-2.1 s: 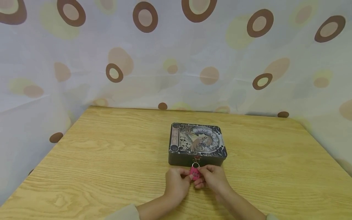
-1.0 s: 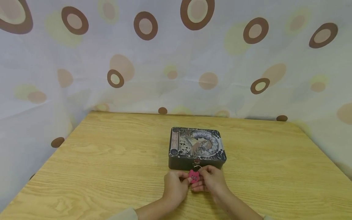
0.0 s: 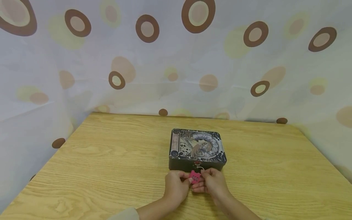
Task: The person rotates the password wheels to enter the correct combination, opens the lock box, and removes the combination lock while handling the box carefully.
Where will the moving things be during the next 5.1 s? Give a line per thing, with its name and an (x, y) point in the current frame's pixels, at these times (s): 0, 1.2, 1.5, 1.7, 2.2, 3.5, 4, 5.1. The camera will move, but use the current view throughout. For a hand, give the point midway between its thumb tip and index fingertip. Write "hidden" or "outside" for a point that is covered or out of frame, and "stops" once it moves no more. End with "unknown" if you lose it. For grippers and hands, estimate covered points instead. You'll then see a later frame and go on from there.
pink combination padlock: (196, 177) (204, 180) (208, 181) (210, 181) (215, 182) (237, 177) (241, 169) (240, 166)
left hand: (197, 176) (205, 179) (208, 180) (210, 180) (215, 181) (236, 177) (242, 173) (243, 173)
right hand: (204, 169) (211, 171) (214, 171) (215, 171) (218, 172) (241, 170) (245, 162) (244, 162)

